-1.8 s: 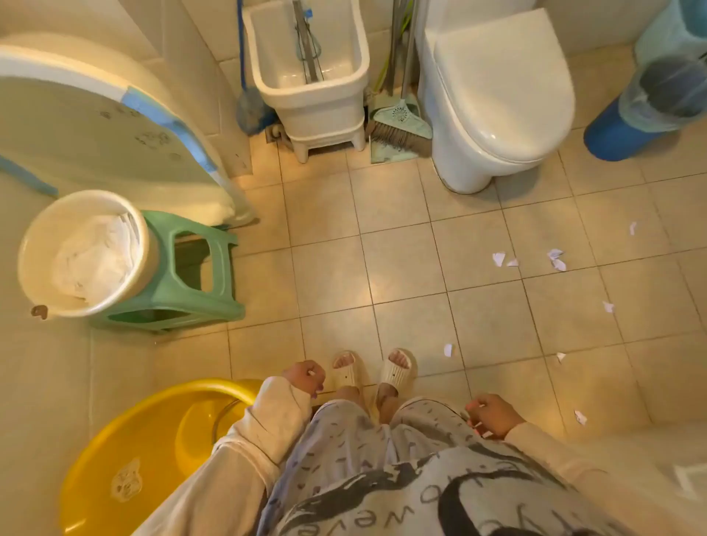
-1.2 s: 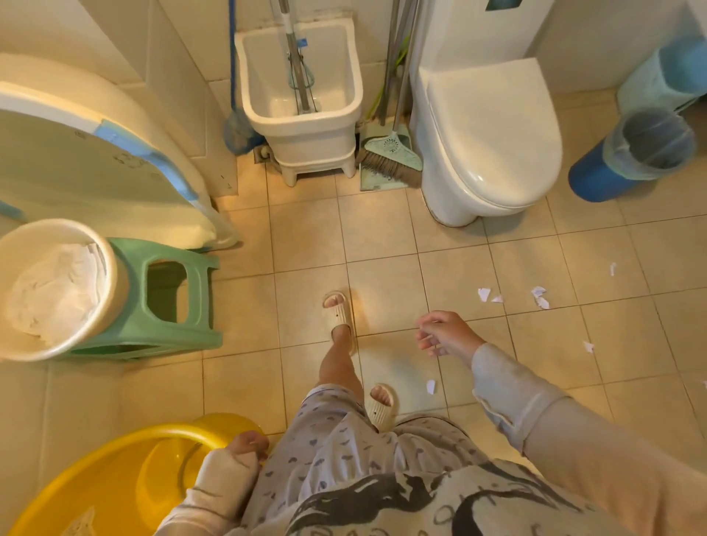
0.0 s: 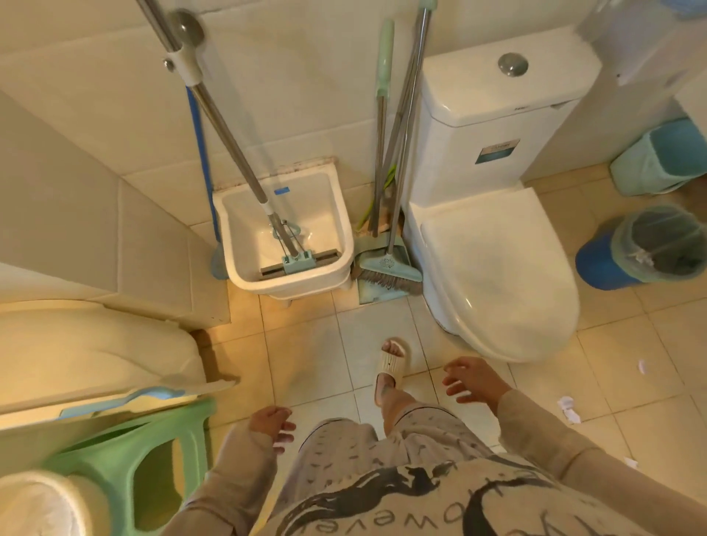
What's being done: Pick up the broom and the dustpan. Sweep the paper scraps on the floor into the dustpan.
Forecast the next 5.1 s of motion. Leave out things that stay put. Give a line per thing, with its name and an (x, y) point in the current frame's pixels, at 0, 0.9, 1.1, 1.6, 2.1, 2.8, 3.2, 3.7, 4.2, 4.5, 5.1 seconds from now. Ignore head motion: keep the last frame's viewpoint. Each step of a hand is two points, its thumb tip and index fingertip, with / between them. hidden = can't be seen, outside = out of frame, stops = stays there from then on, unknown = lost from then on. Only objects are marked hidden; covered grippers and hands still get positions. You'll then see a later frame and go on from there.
green broom with metal handle: (402, 177) (402, 177) (402, 177) (402, 177) (410, 121) (424, 204) (390, 260) (345, 334) (337, 469) (322, 519) outside
green long-handled dustpan: (381, 271) (381, 271) (381, 271) (381, 271) (381, 174) (395, 232) (370, 251) (336, 279) (337, 438) (331, 488) outside
left hand: (284, 412)/(291, 419) (329, 225)/(329, 231) (339, 125)/(343, 129) (364, 52)/(386, 19) (378, 64)/(384, 66) (413, 154)/(411, 155) unknown
right hand: (446, 369)/(442, 370) (440, 252)/(437, 254) (427, 152)/(423, 154) (422, 18)/(417, 33) (421, 54)/(412, 57) (419, 191)/(430, 189) unknown

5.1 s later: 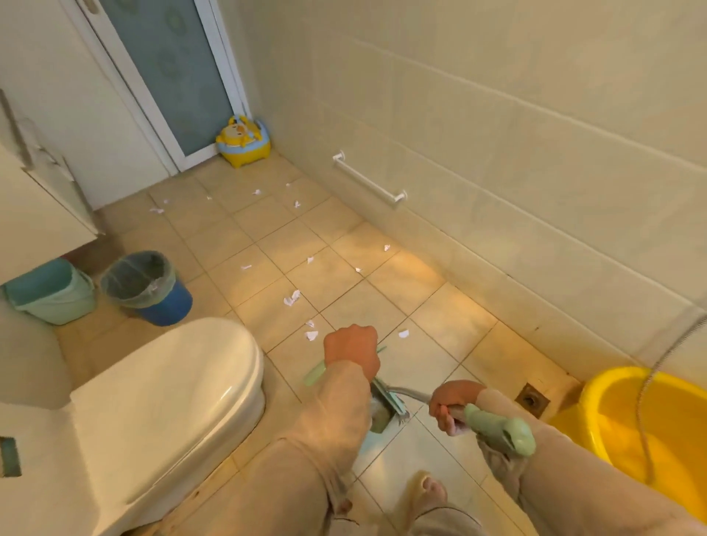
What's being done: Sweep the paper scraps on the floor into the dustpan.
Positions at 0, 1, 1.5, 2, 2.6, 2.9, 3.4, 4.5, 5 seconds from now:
green broom with metal handle: (424, 398) (474, 349) (459, 354) (448, 321) (375, 254) (360, 256) (391, 293) (357, 210) (337, 218)
green long-handled dustpan: (379, 413) (412, 337) (405, 339) (377, 343) (330, 307) (324, 304) (325, 308) (319, 242) (310, 232)
white paper scrap: (404, 333) (384, 358) (391, 349) (374, 344) (315, 343) (313, 341) hidden hidden hidden
left hand: (361, 345)/(362, 341) (397, 306)/(381, 311) (390, 315)/(372, 320) (340, 323)/(322, 336) (297, 301)/(287, 319) (296, 306)/(285, 324) (292, 301)/(278, 317) (281, 233)/(271, 250) (280, 225)/(270, 242)
right hand: (440, 417)/(440, 419) (497, 370)/(500, 384) (473, 368)/(472, 370) (488, 359)/(478, 344) (394, 253)/(395, 247) (377, 260)/(375, 253) (416, 293)/(414, 287) (370, 207)/(370, 203) (349, 211)/(351, 216)

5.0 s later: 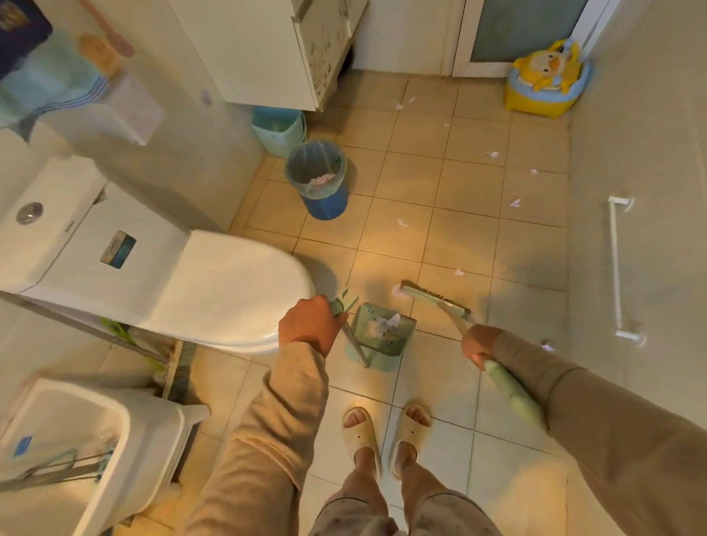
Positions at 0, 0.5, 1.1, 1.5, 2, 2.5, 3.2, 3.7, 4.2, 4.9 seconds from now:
green broom with metal handle: (461, 326) (470, 355) (420, 308) (442, 348) (508, 362) (602, 418) (484, 395) (567, 408) (559, 386) (538, 376)
green long-handled dustpan: (380, 335) (374, 343) (348, 335) (350, 345) (391, 327) (464, 331) (455, 297) (464, 313) (478, 311) (449, 304)
crumpled white paper scrap: (398, 292) (373, 303) (356, 299) hidden hidden hidden hidden hidden hidden hidden
left hand: (343, 307)/(321, 310) (337, 305)/(317, 308) (311, 318)/(290, 323) (307, 322)/(288, 327) (349, 308)/(328, 313) (420, 282)/(407, 270) (463, 254)/(453, 239) (470, 255)/(457, 244) (471, 272)/(454, 257) (451, 246)/(438, 232)
right hand: (468, 349)/(474, 347) (493, 377)/(499, 401) (429, 331)/(428, 330) (471, 370)/(472, 368) (534, 390)/(536, 397) (602, 464)/(615, 472) (475, 430)/(470, 429) (570, 455)/(576, 455) (551, 416)/(552, 414) (540, 415)/(549, 417)

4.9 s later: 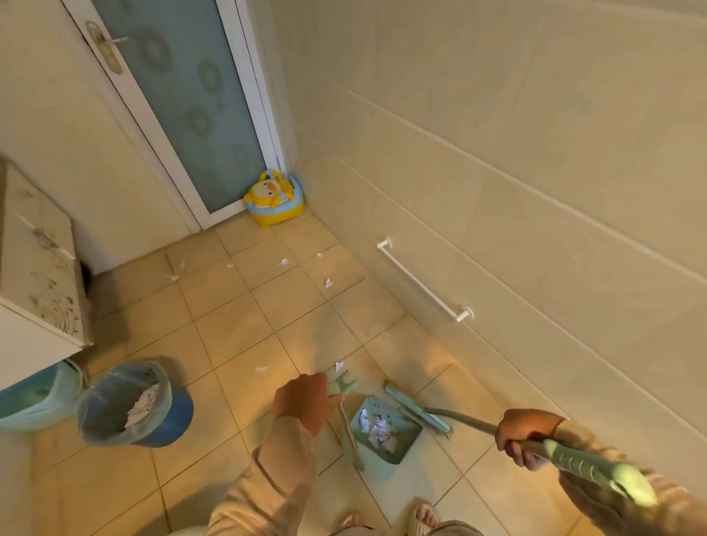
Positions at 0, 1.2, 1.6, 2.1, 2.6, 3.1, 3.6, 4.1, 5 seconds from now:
green broom with metal handle: (477, 423) (378, 276) (396, 312) (379, 302) (341, 279) (292, 238) (275, 253) (303, 269) (335, 216)
green long-handled dustpan: (382, 435) (344, 335) (344, 340) (332, 355) (301, 339) (274, 295) (269, 300) (270, 309) (290, 256)
left hand: (341, 389)/(319, 384) (311, 349)/(296, 362) (305, 344)/(289, 358) (292, 354)/(275, 367) (262, 344)/(248, 362) (237, 311)/(230, 328) (235, 330)/(229, 351) (227, 331)/(222, 350) (257, 250)/(246, 262)
right hand: (505, 450)/(513, 451) (397, 285)/(401, 284) (416, 313)/(417, 310) (399, 299)/(401, 294) (362, 280)/(361, 276) (308, 239)/(307, 232) (289, 252)/(291, 248) (320, 261)/(321, 258) (352, 222)/(350, 212)

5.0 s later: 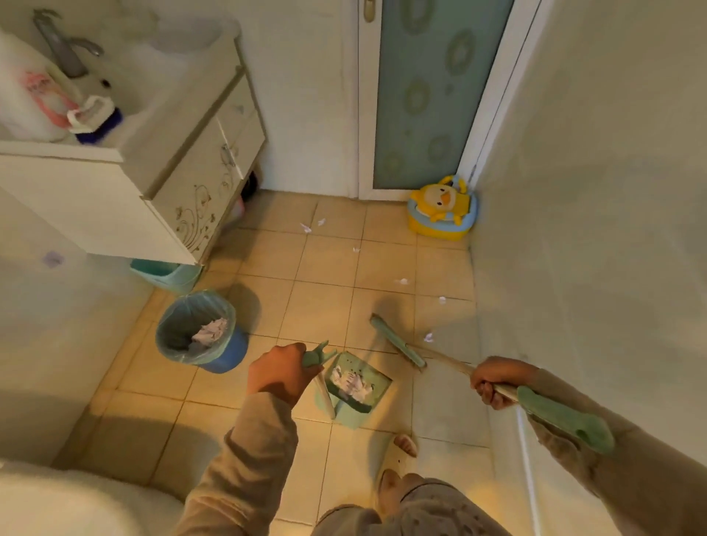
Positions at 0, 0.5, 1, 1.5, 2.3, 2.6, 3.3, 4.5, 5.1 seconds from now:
green broom with metal handle: (458, 365) (486, 317) (448, 322) (458, 310) (510, 240) (503, 222) (491, 230) (466, 241) (451, 228)
green long-handled dustpan: (355, 388) (394, 325) (387, 296) (381, 293) (444, 247) (443, 240) (432, 238) (395, 235) (392, 233)
left hand: (322, 355)/(305, 353) (360, 290)/(343, 292) (366, 262)/(352, 262) (367, 257)/(354, 254) (417, 218)/(399, 221) (415, 213)/(397, 216) (407, 209)/(390, 212) (376, 210)/(360, 214) (377, 207)/(362, 215)
right hand: (477, 388)/(481, 383) (493, 334)/(493, 335) (449, 335)/(450, 337) (476, 326)/(477, 320) (520, 253)/(519, 247) (505, 231)/(509, 226) (510, 234)/(513, 231) (489, 253)/(491, 242) (459, 241)/(461, 235)

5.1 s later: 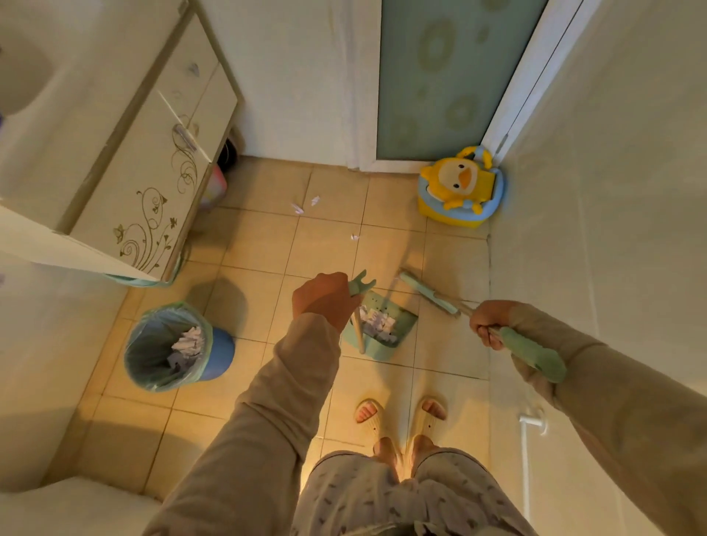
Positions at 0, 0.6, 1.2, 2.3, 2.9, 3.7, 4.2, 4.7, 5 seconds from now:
green broom with metal handle: (468, 312) (500, 315) (473, 350) (547, 250) (493, 190) (437, 90) (436, 139) (445, 119) (423, 108)
green long-handled dustpan: (381, 326) (382, 319) (385, 322) (434, 258) (395, 212) (402, 149) (397, 153) (395, 164) (386, 156)
tiny white paper scrap: (355, 236) (355, 236) (355, 236) (355, 236) (355, 236) (355, 236) (380, 154) hidden hidden
left hand: (360, 285)/(340, 290) (362, 277)/(346, 278) (366, 280)/(349, 280) (377, 248)/(364, 263) (355, 207)/(341, 219) (377, 161)/(366, 176) (362, 159)/(350, 174) (359, 158)/(345, 174) (345, 144)/(329, 160)
right hand: (478, 330)/(481, 332) (542, 337)/(548, 331) (495, 380)/(496, 380) (562, 271)/(572, 261) (511, 205)/(520, 190) (449, 98)/(454, 82) (463, 143)/(466, 153) (468, 116)/(469, 100) (443, 110)/(445, 93)

